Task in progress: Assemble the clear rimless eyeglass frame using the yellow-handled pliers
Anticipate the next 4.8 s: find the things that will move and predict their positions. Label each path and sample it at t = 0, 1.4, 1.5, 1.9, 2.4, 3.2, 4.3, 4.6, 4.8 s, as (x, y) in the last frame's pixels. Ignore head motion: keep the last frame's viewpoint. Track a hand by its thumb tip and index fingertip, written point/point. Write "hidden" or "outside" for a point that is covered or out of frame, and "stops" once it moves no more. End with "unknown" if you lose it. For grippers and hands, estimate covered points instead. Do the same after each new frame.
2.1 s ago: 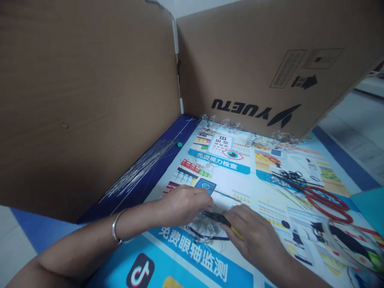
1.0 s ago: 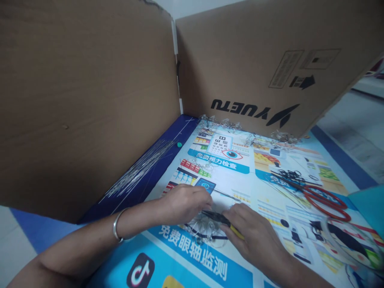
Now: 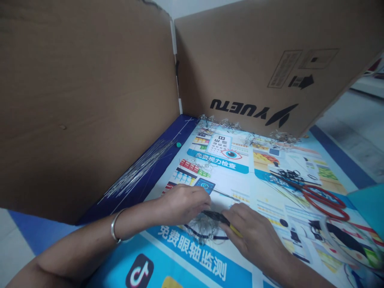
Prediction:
yellow-handled pliers: (227, 222) (234, 236) (235, 236) (234, 237) (234, 237) (234, 234) stops
clear eyeglass frame with black temple: (205, 226) (205, 234) (205, 234) (205, 235) (206, 233) (206, 231) stops
left hand: (208, 205)/(207, 208) (211, 213)/(208, 215) (211, 215)/(208, 215) (210, 219)/(209, 220) (210, 213)/(208, 215) (207, 213)/(208, 215) (208, 215)/(206, 218) stops
right hand: (225, 223)/(223, 220) (234, 236)/(232, 233) (234, 236)/(233, 235) (234, 237)/(233, 235) (235, 236)/(234, 235) (233, 238)/(230, 231) (235, 236)/(228, 230) stops

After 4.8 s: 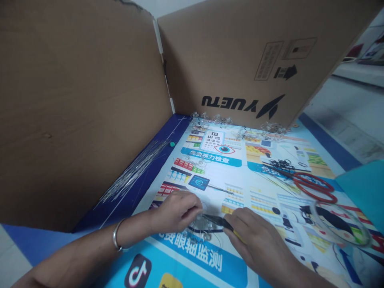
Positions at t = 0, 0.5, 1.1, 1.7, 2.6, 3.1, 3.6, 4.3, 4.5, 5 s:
yellow-handled pliers: (226, 225) (226, 228) (224, 229) (223, 228) (224, 227) (224, 226) (234, 214) (231, 215) (231, 215) (225, 222)
clear eyeglass frame with black temple: (202, 226) (202, 229) (202, 230) (202, 230) (202, 229) (202, 228) (202, 221) (198, 222) (197, 222) (194, 222)
left hand: (200, 209)/(199, 214) (197, 211)/(198, 217) (198, 213)/(197, 220) (196, 210)/(197, 216) (198, 210)/(198, 217) (198, 210)/(198, 216) (197, 204)/(196, 208) (191, 205)/(193, 210) (191, 205)/(191, 211) (189, 204)/(189, 212)
right hand: (229, 227)/(224, 222) (228, 230)/(223, 224) (227, 232)/(225, 231) (226, 231)/(223, 227) (226, 229)/(224, 230) (227, 229)/(224, 226) (231, 216)/(228, 209) (229, 218)/(226, 210) (228, 219)/(226, 210) (226, 225)/(221, 217)

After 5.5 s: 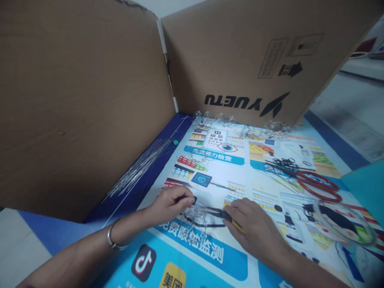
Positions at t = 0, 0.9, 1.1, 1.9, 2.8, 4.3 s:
yellow-handled pliers: (227, 215) (228, 214) (228, 213) (229, 214) (229, 216) (232, 221)
left hand: (192, 198)/(192, 206) (191, 201)/(191, 205) (191, 202)/(191, 205) (189, 207)/(191, 206) (190, 203)/(189, 207) (188, 203)/(188, 207)
right hand: (228, 219)/(224, 212) (227, 220)/(224, 206) (227, 220)/(224, 207) (227, 219)/(224, 207) (230, 219)/(225, 210) (233, 226)/(228, 218)

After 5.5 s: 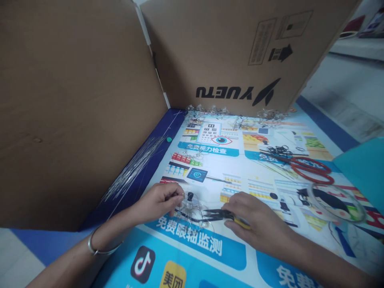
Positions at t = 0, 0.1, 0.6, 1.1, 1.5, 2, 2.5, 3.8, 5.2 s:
yellow-handled pliers: (228, 214) (228, 215) (232, 209) (232, 204) (232, 203) (229, 204) (228, 206) stops
right hand: (229, 221)/(223, 212) (229, 221)/(223, 213) (232, 213)/(228, 207) (231, 209)/(227, 201) (232, 207)/(227, 199) (229, 210)/(224, 201) (227, 212)/(223, 201) (225, 213)/(221, 202) (226, 215)/(222, 202)

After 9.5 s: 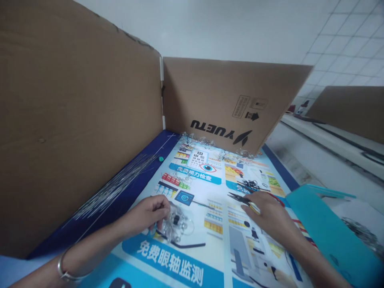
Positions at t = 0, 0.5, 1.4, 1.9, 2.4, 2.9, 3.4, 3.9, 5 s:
yellow-handled pliers: (247, 201) (223, 222) (212, 233) stops
thin metal wire piece: (202, 204) (202, 204) (199, 202) (195, 197) (194, 195) (206, 196) stops
left hand: (171, 209)/(167, 214) (169, 206)/(165, 210) (165, 203)/(163, 207) (159, 187)/(158, 192) (161, 184)/(161, 188) (196, 191)/(197, 197) (193, 198)/(193, 206) (195, 199)/(193, 205) (204, 200)/(204, 198)
right hand: (244, 204)/(243, 198) (222, 226)/(218, 218) (216, 209)/(203, 206) (216, 208)/(208, 207) (215, 201)/(214, 208) (215, 200)/(214, 205) (214, 207)/(210, 214) (215, 209)/(211, 215) (208, 202)/(210, 203)

